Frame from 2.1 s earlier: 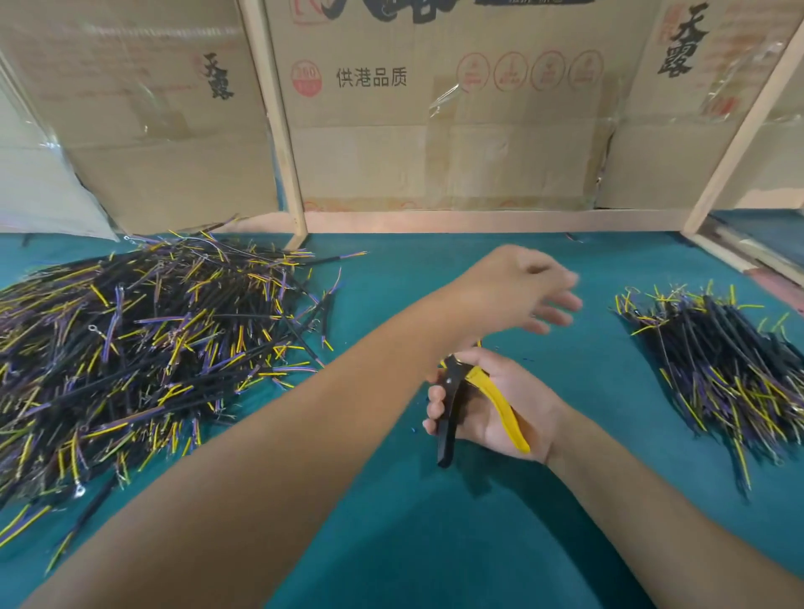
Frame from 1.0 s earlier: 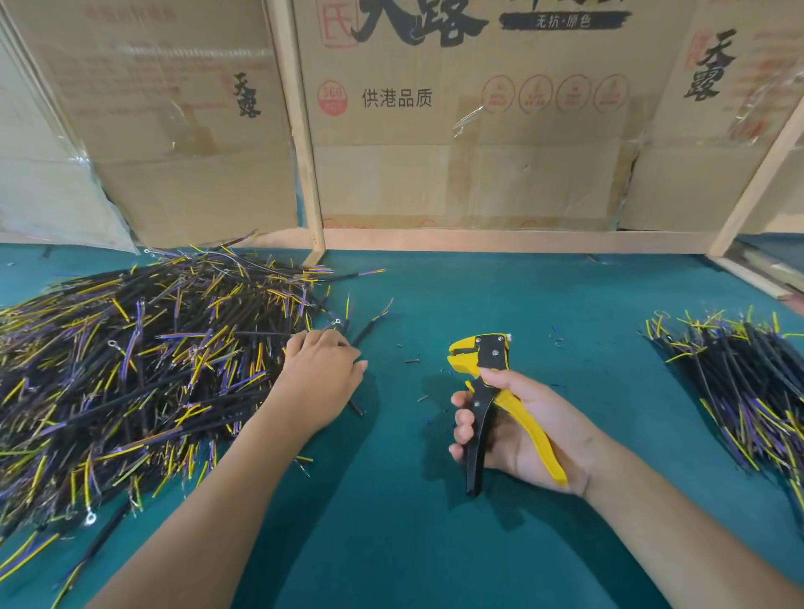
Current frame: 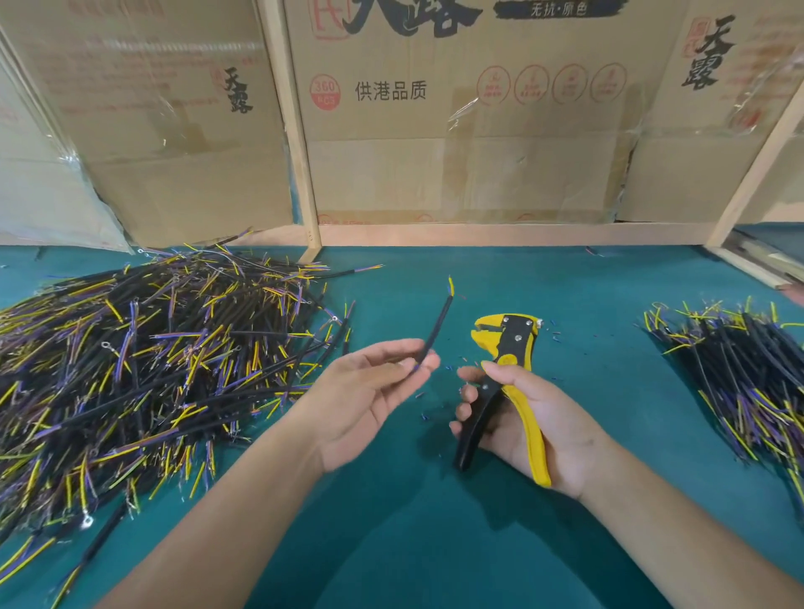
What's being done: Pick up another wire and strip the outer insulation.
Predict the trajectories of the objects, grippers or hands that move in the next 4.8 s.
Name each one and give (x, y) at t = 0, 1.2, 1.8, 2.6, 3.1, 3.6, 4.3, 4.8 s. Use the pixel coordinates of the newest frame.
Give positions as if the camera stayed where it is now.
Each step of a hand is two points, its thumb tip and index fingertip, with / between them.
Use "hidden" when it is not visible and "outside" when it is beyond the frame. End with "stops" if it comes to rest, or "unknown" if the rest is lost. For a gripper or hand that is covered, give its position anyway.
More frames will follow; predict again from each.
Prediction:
yellow and black wire stripper: (506, 373) (518, 367) (549, 351) (539, 359) (530, 359) (542, 356) (541, 358) (516, 377)
short black multicore wire: (427, 348) (474, 386) (491, 413) (474, 415) (458, 378) (473, 426) (453, 421) (413, 393)
left hand: (410, 368)/(423, 353) (476, 419)/(471, 426) (489, 452)/(484, 458) (480, 433)/(467, 431) (463, 398)/(459, 391) (480, 453)/(471, 440) (475, 419)/(464, 413) (447, 363)/(446, 384)
right hand: (473, 366)/(453, 379) (477, 373)/(471, 385) (503, 352)/(499, 360) (494, 355)/(493, 369) (489, 361)/(478, 364) (497, 363)/(500, 369) (489, 361)/(494, 365) (469, 382)/(466, 388)

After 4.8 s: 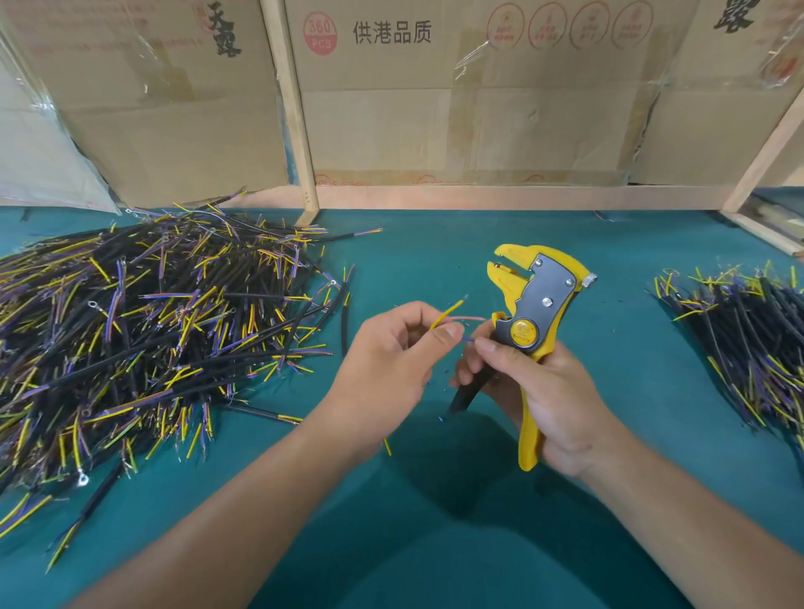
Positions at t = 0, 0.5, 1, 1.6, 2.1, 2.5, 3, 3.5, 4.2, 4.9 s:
yellow and black wire stripper: (524, 339) (497, 361) (498, 363) (500, 369) (500, 367) (504, 368) (502, 359) (492, 356) (506, 352) (515, 348)
short black multicore wire: (416, 355) (386, 338) (387, 341) (387, 351) (389, 352) (389, 354) (382, 340) (370, 332) (365, 317) (368, 322)
left hand: (451, 324)/(450, 346) (415, 298)/(403, 319) (417, 299)/(408, 321) (422, 298)/(411, 327) (421, 300)/(413, 328) (422, 301)/(416, 328) (414, 293)/(403, 333) (403, 294)/(382, 327) (396, 294)/(375, 322) (397, 300)/(384, 328)
right hand: (474, 344)/(471, 351) (458, 385)/(451, 398) (462, 385)/(453, 398) (462, 386)/(461, 414) (464, 383)/(465, 411) (465, 380)/(475, 417) (458, 352)/(485, 405) (459, 355)/(478, 402) (473, 365)/(457, 382) (484, 366)/(465, 377)

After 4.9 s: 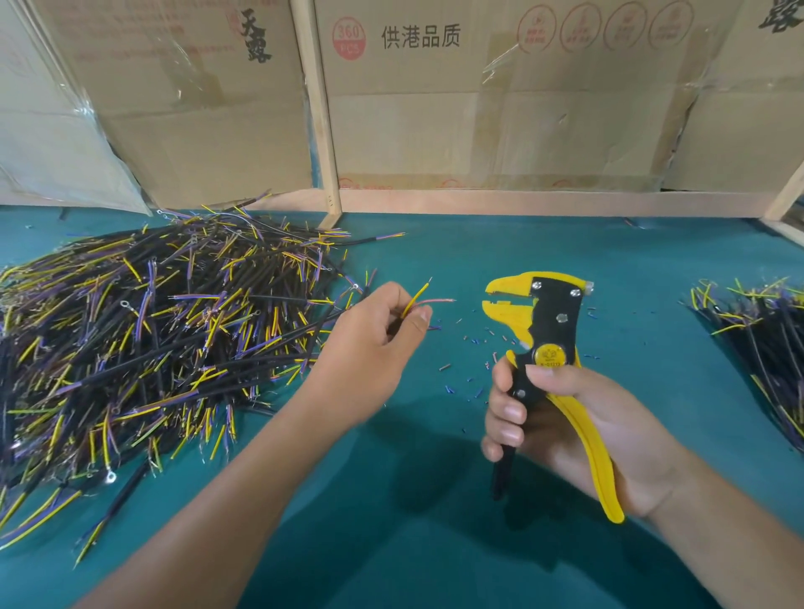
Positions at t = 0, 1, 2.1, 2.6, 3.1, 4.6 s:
yellow and black wire stripper: (549, 362) (524, 383) (532, 385) (523, 381) (621, 325) (565, 349)
short black multicore wire: (393, 329) (419, 342) (428, 349) (410, 347) (316, 299) (438, 368)
left hand: (423, 307)/(409, 335) (444, 322)/(424, 348) (452, 330)/(428, 347) (426, 338)/(406, 340) (349, 296)/(332, 302) (471, 363)/(448, 385)
right hand: (516, 379)/(494, 389) (482, 410)/(469, 412) (485, 384)/(493, 430) (485, 376)/(511, 428) (572, 338)/(585, 376) (515, 353)/(518, 368)

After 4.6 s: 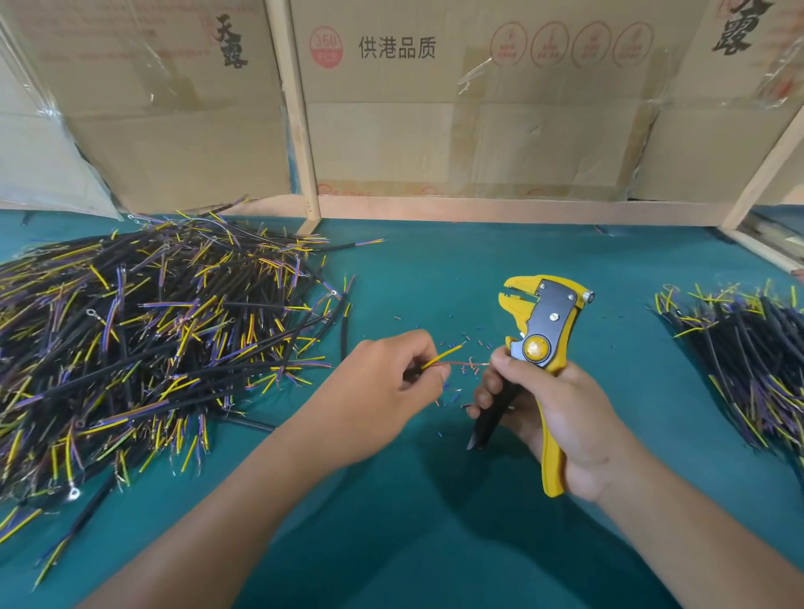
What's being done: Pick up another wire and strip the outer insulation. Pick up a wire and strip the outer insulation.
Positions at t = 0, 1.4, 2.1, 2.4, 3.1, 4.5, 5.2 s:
yellow and black wire stripper: (535, 354) (542, 347) (537, 362) (536, 308) (514, 352) (511, 351) (501, 360)
short black multicore wire: (413, 374) (393, 376) (530, 348) hidden hidden hidden hidden
short black multicore wire: (344, 337) (344, 337) (344, 337) (344, 337) (344, 337) (439, 336) (429, 329)
left hand: (446, 369)/(423, 391) (433, 336)/(448, 401) (560, 277)/(591, 320) unknown
right hand: (488, 358)/(491, 373) (494, 346)/(498, 361) (496, 348)/(488, 351) (510, 346)/(482, 344) (482, 359)/(460, 357) (491, 356)/(457, 357) (467, 386)/(444, 370)

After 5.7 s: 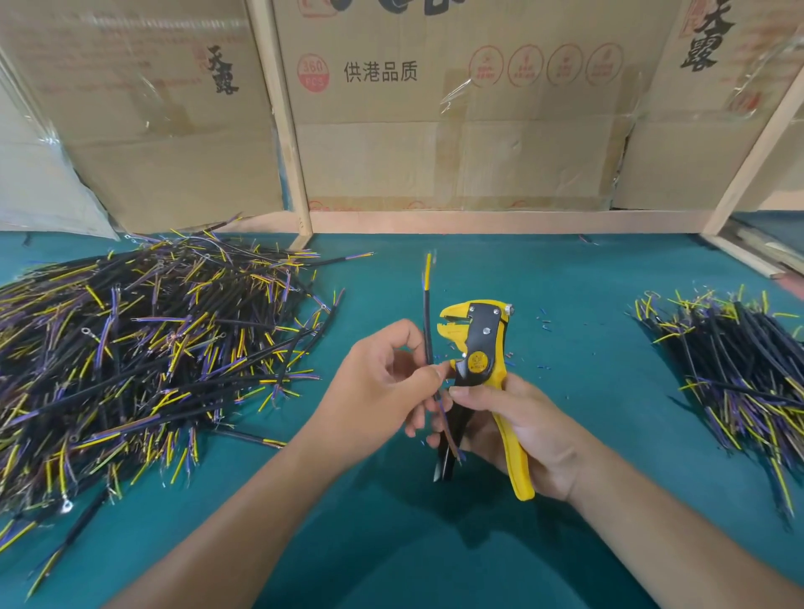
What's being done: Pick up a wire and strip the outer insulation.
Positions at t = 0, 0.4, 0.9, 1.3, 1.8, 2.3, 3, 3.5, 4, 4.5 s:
yellow and black wire stripper: (477, 369) (541, 333) (529, 340) (527, 341) (523, 343) (523, 344) (521, 346) (517, 348) (508, 355) (508, 356)
short black multicore wire: (430, 355) (461, 426) (477, 428) (453, 395) (437, 383) (452, 378) (454, 381) (449, 379) (439, 385) (432, 383)
left hand: (442, 369)/(420, 374) (466, 430)/(452, 427) (491, 405)/(467, 411) (464, 397)/(459, 397) (448, 366)/(453, 387) (448, 370)/(485, 355) (451, 378)/(475, 369) (451, 376)/(477, 366) (462, 389)/(463, 380) (450, 387)/(453, 385)
right hand: (441, 396)/(425, 382) (498, 346)/(489, 329) (484, 357)/(480, 337) (481, 355)/(478, 336) (475, 359)/(476, 339) (480, 365)/(480, 342) (478, 365)/(477, 344) (470, 369)/(474, 346) (467, 378)/(464, 353) (463, 378)/(459, 355)

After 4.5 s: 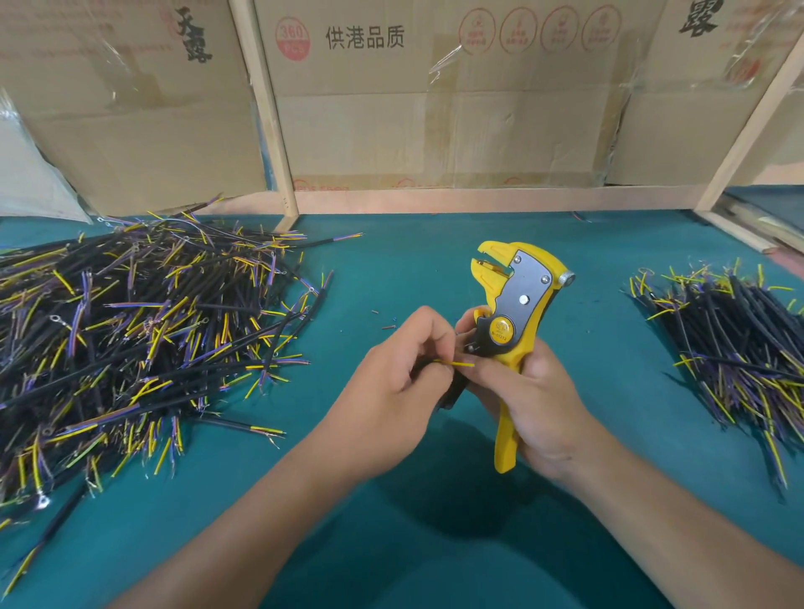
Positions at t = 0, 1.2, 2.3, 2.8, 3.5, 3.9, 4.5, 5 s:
yellow and black wire stripper: (502, 335) (515, 325) (477, 351) (478, 359) (489, 357) (512, 340) (492, 348) (480, 359)
short black multicore wire: (423, 364) (411, 362) (365, 330) (364, 331) (369, 333) (354, 327) (360, 331) (363, 330)
left hand: (443, 369)/(446, 367) (448, 362)/(473, 354) (392, 319)/(404, 299) (389, 319)/(404, 297) (397, 321)/(417, 307) (382, 313)/(397, 307) (408, 318)/(365, 349) (394, 337)/(388, 333)
right hand: (456, 359)/(451, 335) (467, 346)/(469, 325) (450, 379)/(430, 377) (449, 388)/(432, 388) (436, 365)/(468, 398) (453, 342)/(493, 377) (447, 363)/(458, 381) (450, 381)/(442, 392)

